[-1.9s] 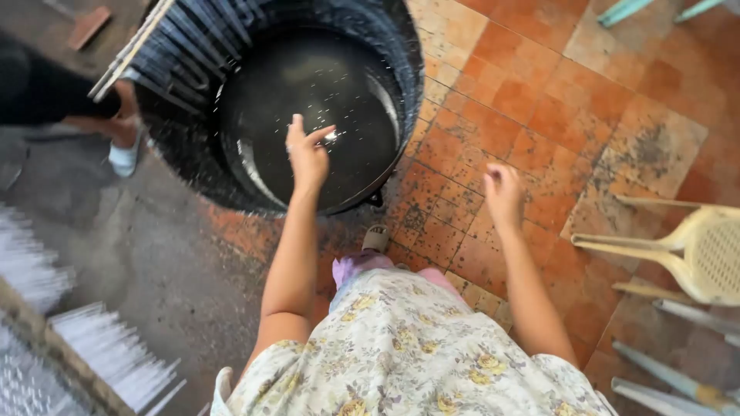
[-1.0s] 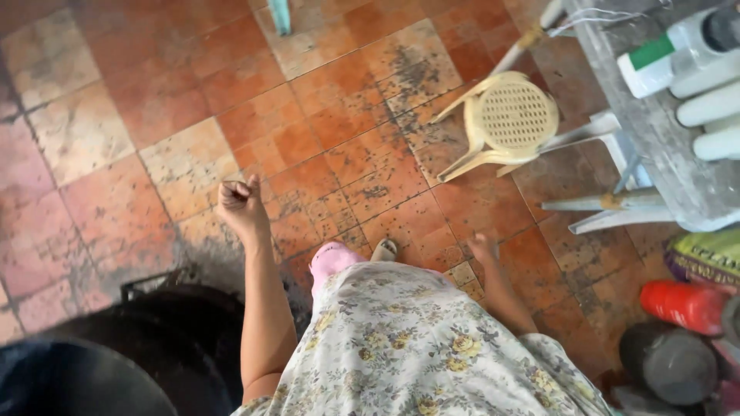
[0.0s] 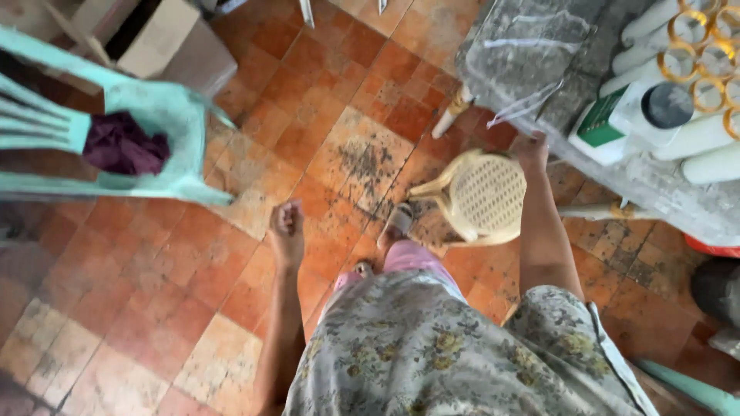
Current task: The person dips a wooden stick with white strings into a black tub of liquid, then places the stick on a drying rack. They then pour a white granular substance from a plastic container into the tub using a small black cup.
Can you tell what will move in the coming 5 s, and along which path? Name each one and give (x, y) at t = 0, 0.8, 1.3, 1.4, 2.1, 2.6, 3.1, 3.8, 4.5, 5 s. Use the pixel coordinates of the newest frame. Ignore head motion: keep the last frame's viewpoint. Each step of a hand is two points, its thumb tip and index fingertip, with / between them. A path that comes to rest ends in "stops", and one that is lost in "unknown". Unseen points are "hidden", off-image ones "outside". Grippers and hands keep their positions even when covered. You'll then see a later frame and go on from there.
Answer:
wooden stick with five white strings: (576, 55) (580, 44) (580, 34) (579, 38) (508, 330) outside outside outside outside outside
left hand: (296, 209)/(298, 201) (325, 84)/(330, 81) (360, 37)/(367, 35) (377, 37)/(383, 36) (515, 214)/(531, 221) (510, 402)/(519, 412) outside outside outside outside
right hand: (514, 138)/(533, 132) (533, 119)/(542, 120) (521, 130)/(527, 134) (520, 147)/(528, 151) outside outside outside outside (396, 393)/outside outside

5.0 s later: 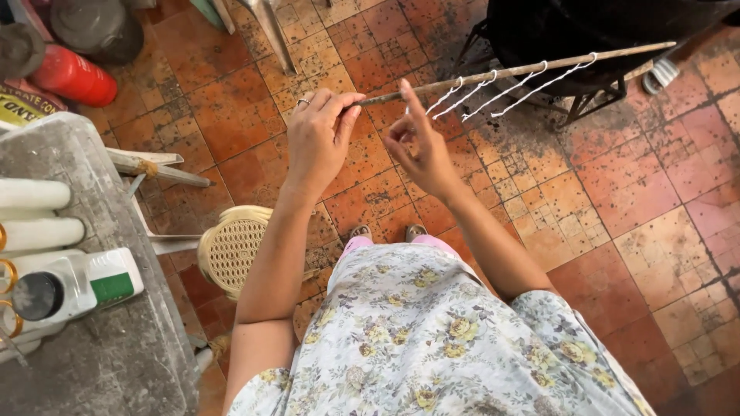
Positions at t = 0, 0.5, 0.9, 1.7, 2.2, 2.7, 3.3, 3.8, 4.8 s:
wooden stick with five white strings: (503, 73) (501, 93) (488, 98) (481, 91) (496, 100) (560, 88) (599, 28) outside outside
left hand: (356, 106)/(363, 101) (356, 105)/(363, 101) (341, 104)/(348, 101) (322, 84)/(330, 85) (347, 82)/(355, 78) (422, 58)/(427, 57) (528, 9)/outside outside unknown
right hand: (386, 141)/(410, 85) (442, 127)/(478, 92) (416, 149)/(414, 148) (400, 195)/(405, 181) (521, 107)/(532, 89) (618, 112)/(626, 98) (666, 61)/(676, 51) outside outside

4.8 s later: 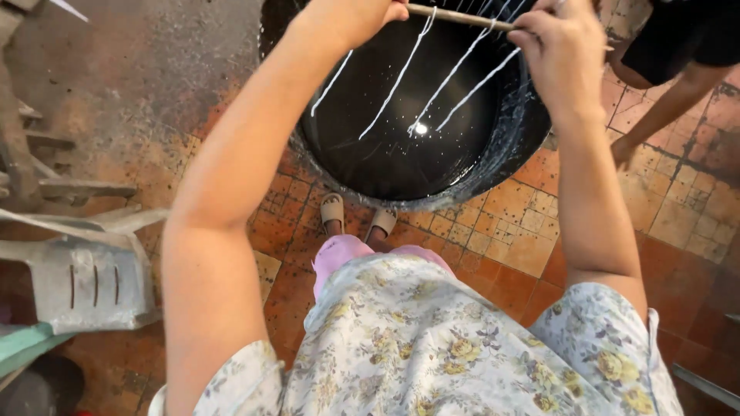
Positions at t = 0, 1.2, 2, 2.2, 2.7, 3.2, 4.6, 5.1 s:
wooden stick with five white strings: (437, 13) (397, 143) (400, 87) (397, 97) (393, 95) (399, 91) (394, 12) (395, 35)
right hand: (510, 33)/(518, 25) (431, 151)/(435, 148) (460, 108)/(466, 105) (457, 114)/(461, 112) (435, 106)/(437, 104) (437, 97)/(442, 96) (480, 37)/(483, 30) (461, 56)/(464, 49)

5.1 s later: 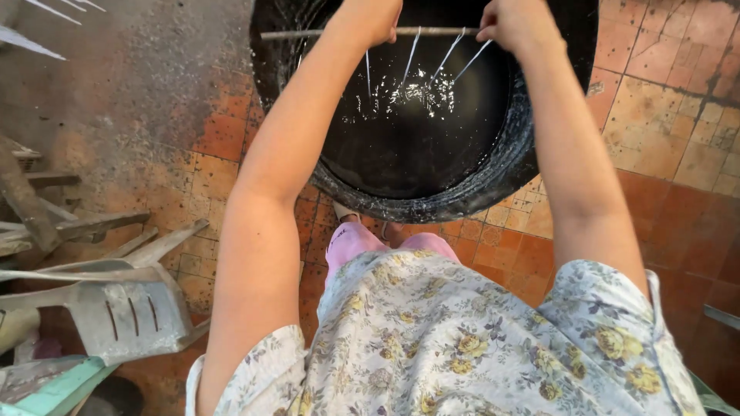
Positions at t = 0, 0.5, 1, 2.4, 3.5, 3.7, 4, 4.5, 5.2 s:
wooden stick with five white strings: (405, 31) (395, 78) (394, 86) (434, 95) (435, 102) (425, 100) (426, 100) (422, 101) (434, 91)
left hand: (387, 44)/(386, 36) (378, 81)/(375, 77) (380, 90)/(379, 83) (410, 89)/(405, 84) (268, 95)/(293, 98) (259, 95)/(283, 98) (256, 94)/(280, 97) (265, 98)/(283, 99) (268, 90)/(283, 88)
right hand: (481, 43)/(483, 35) (442, 80)/(443, 77) (441, 86)/(444, 81) (433, 108)/(429, 87) (464, 112)/(470, 87) (577, 84)/(589, 70) (585, 93)/(602, 83) (589, 96)/(588, 87) (625, 87)/(621, 83)

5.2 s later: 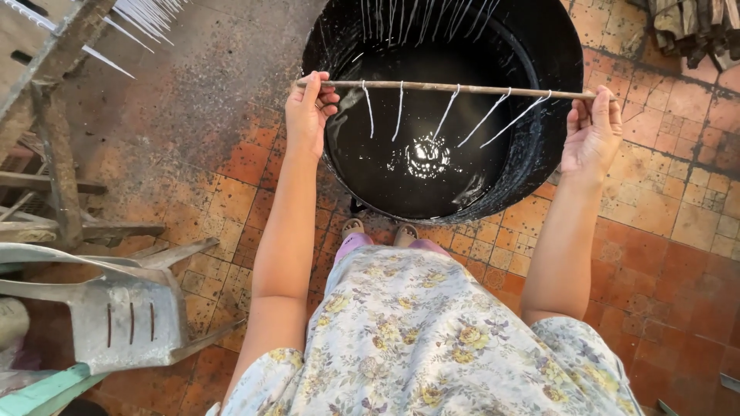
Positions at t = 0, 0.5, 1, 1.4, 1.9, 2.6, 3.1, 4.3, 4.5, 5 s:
wooden stick with five white strings: (449, 88) (450, 79) (455, 77) (460, 76) (463, 82) (464, 96) (474, 92) (465, 88) (466, 93) (460, 97)
left hand: (316, 76)/(327, 77) (363, 84)/(359, 77) (360, 80)/(357, 78) (401, 92)/(393, 64) (342, 81)/(324, 69) (328, 88)/(338, 90) (327, 90)/(338, 84) (299, 99)/(319, 93) (292, 102)/(312, 103) (291, 103)/(310, 108)
right hand: (603, 94)/(599, 91) (600, 87)/(597, 86) (603, 89)/(599, 88) (609, 92)/(605, 90) (613, 99)/(608, 97) (610, 100)/(606, 97) (624, 94)/(621, 89) (643, 74)/(639, 66) (636, 84)/(634, 73) (628, 86)/(618, 81)

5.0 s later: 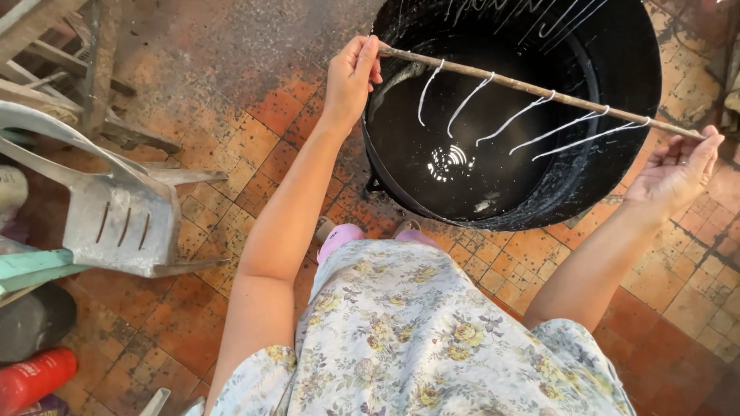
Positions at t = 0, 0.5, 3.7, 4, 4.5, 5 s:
wooden stick with five white strings: (543, 92) (542, 91) outside outside outside outside
right hand: (716, 137)/(706, 129) (716, 136)/(707, 132) outside outside outside outside

